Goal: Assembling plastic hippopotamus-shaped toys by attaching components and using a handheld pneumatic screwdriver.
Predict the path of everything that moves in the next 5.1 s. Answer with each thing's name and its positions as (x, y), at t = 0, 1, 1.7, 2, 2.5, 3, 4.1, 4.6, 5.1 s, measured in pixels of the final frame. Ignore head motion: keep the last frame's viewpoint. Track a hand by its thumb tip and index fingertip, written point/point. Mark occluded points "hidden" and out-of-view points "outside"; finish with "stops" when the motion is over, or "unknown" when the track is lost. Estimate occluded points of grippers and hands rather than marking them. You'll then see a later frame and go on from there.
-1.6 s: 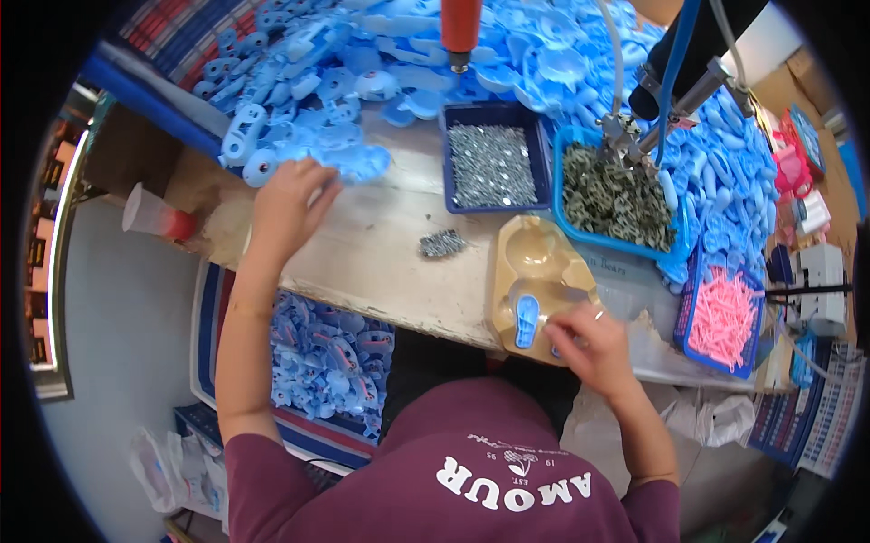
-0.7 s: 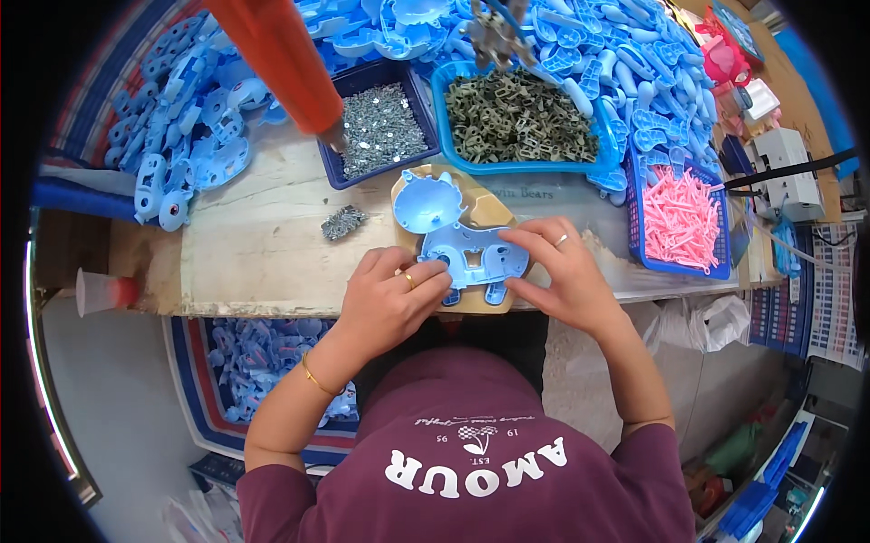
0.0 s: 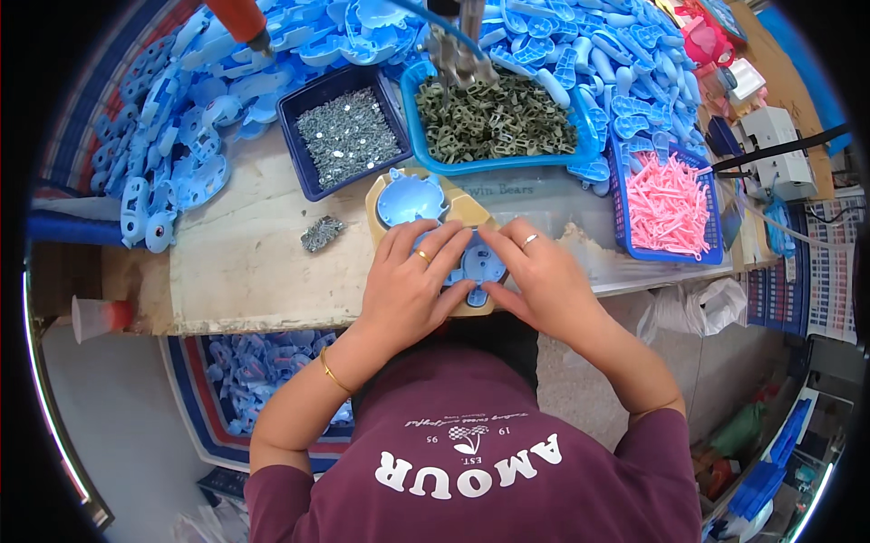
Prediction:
olive plastic clip: hidden (540, 107) (479, 266) (470, 255) (447, 246) (442, 246) (427, 257) hidden hidden
pink lever with ring end: hidden hidden hidden (634, 168) (473, 253) (461, 252) (437, 264) (444, 259) (451, 254)
left hand: (466, 284)/(466, 232) (462, 286)/(466, 235) (473, 276)/(475, 259) (458, 255)/(465, 243) (442, 225)/(448, 233) (438, 232)/(441, 245) (369, 229)/(384, 229) (421, 284)/(421, 263) (422, 292)/(430, 265)
right hand: (491, 287)/(485, 232) (541, 110)/(534, 98) (633, 165)/(639, 167) (632, 169)/(649, 164) (489, 270)/(477, 238) (472, 264)/(486, 241) (453, 268)/(450, 258) (444, 262)/(441, 252) (485, 260)/(487, 251)

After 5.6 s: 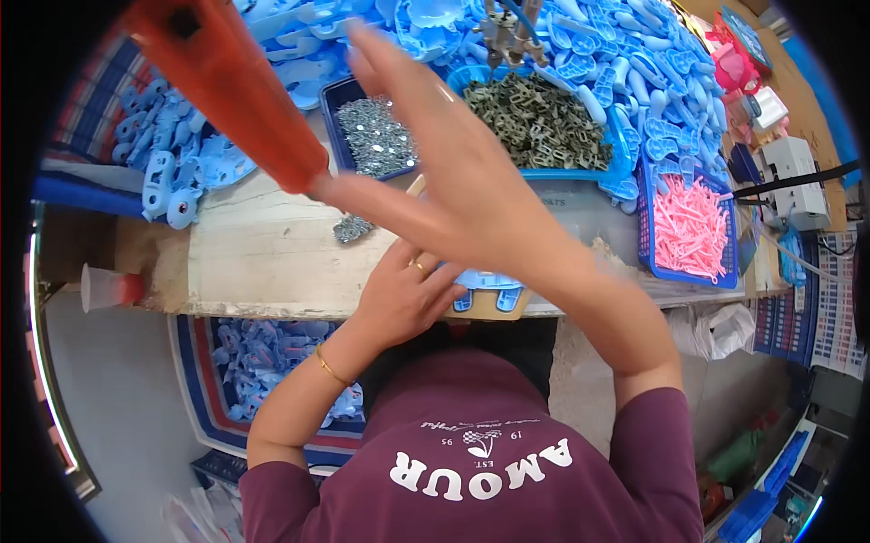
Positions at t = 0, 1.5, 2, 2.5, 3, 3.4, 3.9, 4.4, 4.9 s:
blue hippo body shell: (478, 277) (471, 247) (481, 248) stops
orange electric screwdriver: (231, 88) (473, 39) (554, 77) (592, 158) (596, 170) (508, 84) (222, 72) stops
black pneumatic screwdriver with metal nozzle: (513, 27) (513, 27) (513, 27) (513, 27) (513, 27) (511, 17) (508, 6) (551, 140) (579, 122)
left hand: (454, 287)/(461, 261) (430, 193)/(420, 181) (483, 243)/(474, 232) (500, 283)/(497, 245) (498, 284)/(491, 253) (478, 282)/(473, 256) (459, 296)/(465, 269) (470, 294)/(475, 265) (469, 291)/(476, 268)
right hand: (327, 169)/(337, 69) (425, 130)/(402, 57) (447, 145)/(449, 105) (521, 202)/(521, 168) (522, 198)/(533, 184) (479, 159)/(478, 77) unknown

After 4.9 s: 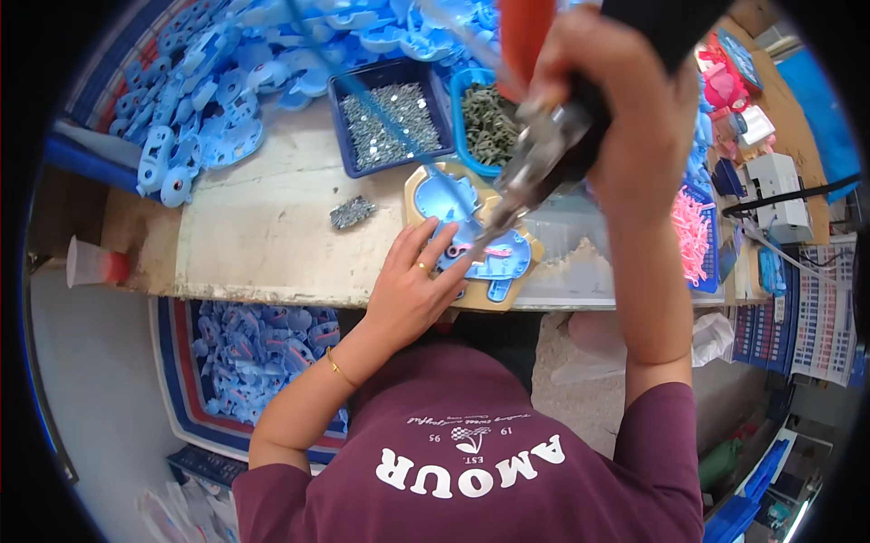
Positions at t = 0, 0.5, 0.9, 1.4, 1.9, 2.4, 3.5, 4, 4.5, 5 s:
blue hippo body shell: (473, 239) (304, 350) hidden hidden hidden hidden hidden hidden hidden hidden
small blue toy leg: (499, 289) (343, 400) hidden hidden hidden hidden hidden hidden hidden hidden
pink lever with ring end: (489, 251) (328, 365) hidden hidden hidden hidden hidden hidden hidden hidden
black pneumatic screwdriver with metal nozzle: (578, 122) (541, 25) stops
small blue toy leg: hidden hidden (628, 85) (527, 253) (475, 264) (493, 284) hidden hidden hidden hidden
small blue toy leg: hidden hidden hidden hidden hidden (597, 109) (450, 271) (452, 273) (451, 272) (453, 280)
blue hippo body shell: hidden hidden hidden hidden hidden hidden hidden hidden (216, 114) (420, 261)
left hand: (458, 284)/(466, 261) (282, 397)/(279, 376) (329, 344)/(325, 294) (506, 267)/(534, 224) (461, 296)/(478, 286) (465, 311)/(481, 301) (271, 128)/(269, 107) (226, 87)/(234, 67) (155, 135)/(158, 133) (374, 229)/(389, 205)
right hand: outside (617, 55)/(612, 44) (622, 89)/(622, 73) (534, 237)/(530, 234) (636, 99)/(643, 84) (601, 106)/(594, 90) (461, 300)/(456, 282) (464, 295)/(465, 284) (458, 292)/(462, 284) (464, 304)/(437, 244)

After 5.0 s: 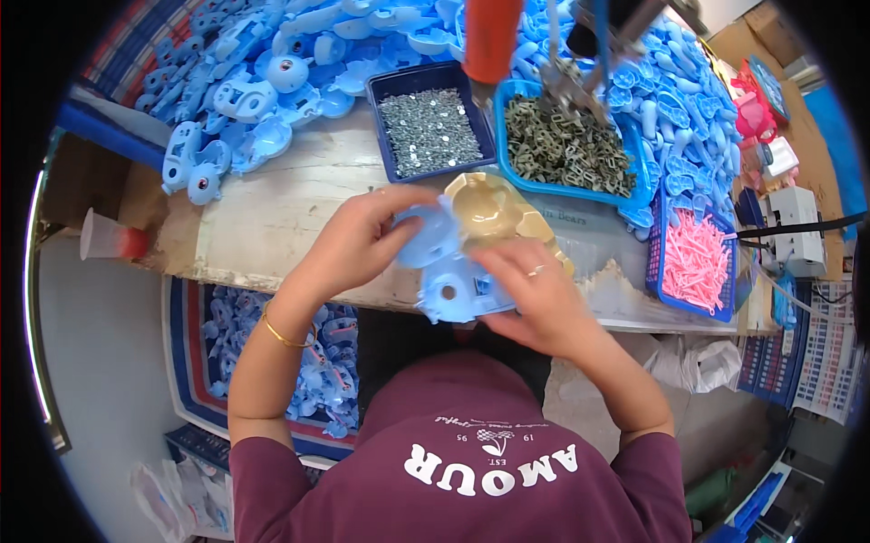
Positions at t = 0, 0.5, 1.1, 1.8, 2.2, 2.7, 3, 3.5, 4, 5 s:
blue hippo body shell: (455, 269) (503, 253) stops
olive plastic clip: hidden hidden hidden hidden hidden (594, 161) (545, 236) (517, 248) (492, 232) (508, 246)
pink lever with ring end: hidden hidden hidden hidden hidden hidden hidden (673, 238) (620, 219) (516, 260)
left hand: (411, 232)/(428, 210) (490, 299)/(509, 228) (514, 297)/(531, 238) (510, 296)/(532, 239) (509, 296)/(524, 240) (484, 249)/(498, 221) (539, 258)/(542, 230) (506, 244)/(508, 236) (483, 217)/(484, 225) (502, 235)/(504, 245)
right hand: (492, 314)/(474, 254) (533, 306)/(541, 236) (535, 298)/(541, 243) (533, 299)/(541, 243) (554, 251)/(557, 217) (578, 162)/(580, 166) (548, 234)/(543, 242) (671, 239)/(677, 233) (641, 233)/(634, 222) (522, 266)/(523, 252)

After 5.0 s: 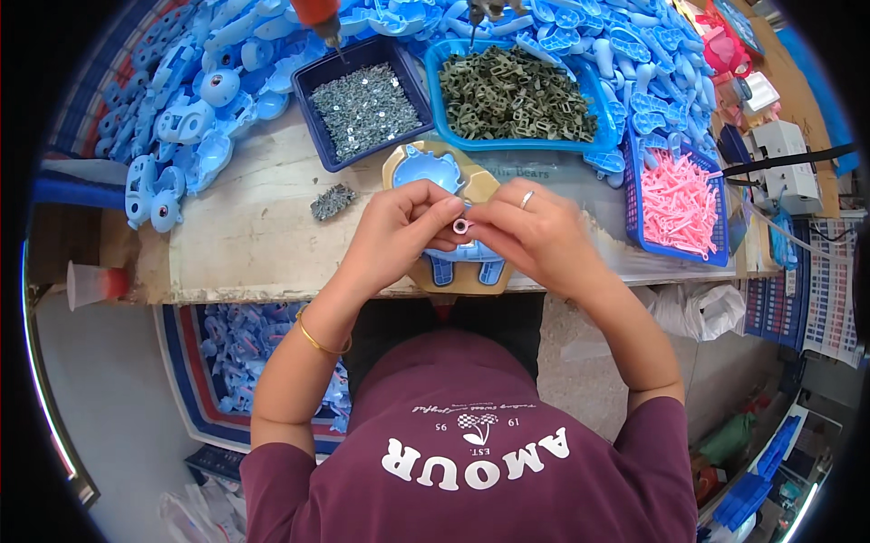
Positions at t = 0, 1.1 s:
olive plastic clip: (461, 212) (437, 231)
left hand: (452, 201)/(458, 212) (436, 273)/(438, 243)

